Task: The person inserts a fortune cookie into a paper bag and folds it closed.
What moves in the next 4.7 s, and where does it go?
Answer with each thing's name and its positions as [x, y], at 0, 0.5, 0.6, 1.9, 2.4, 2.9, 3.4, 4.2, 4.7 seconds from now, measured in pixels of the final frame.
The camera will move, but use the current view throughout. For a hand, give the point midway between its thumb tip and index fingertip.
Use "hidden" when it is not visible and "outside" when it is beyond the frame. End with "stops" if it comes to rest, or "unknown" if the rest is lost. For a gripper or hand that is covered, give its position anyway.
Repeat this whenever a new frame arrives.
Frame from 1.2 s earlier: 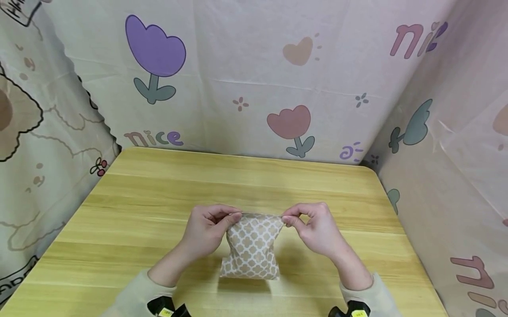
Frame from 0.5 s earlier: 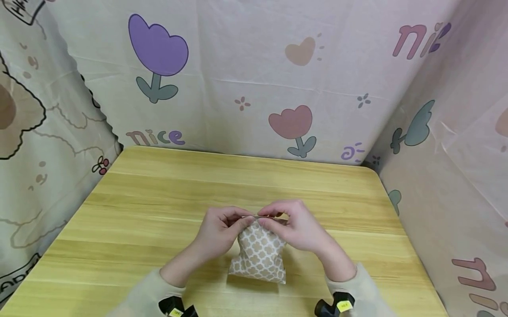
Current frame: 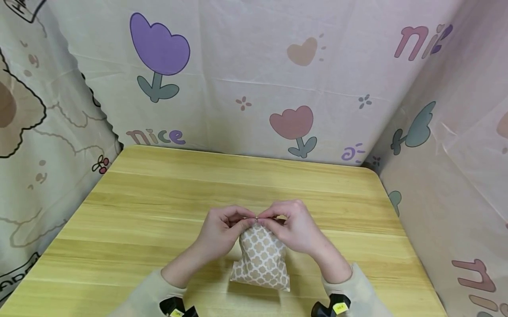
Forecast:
beige and white patterned paper bag: [261, 254] [261, 252] [261, 253] [257, 246] [256, 245] [258, 243] [259, 241] [261, 230] [260, 227]
left hand: [249, 222] [248, 222] [248, 222] [241, 219] [240, 218] [240, 217] [238, 214] [241, 204] [241, 201]
right hand: [253, 223] [257, 223] [259, 225] [276, 224] [278, 225] [282, 223] [281, 219] [279, 208] [278, 204]

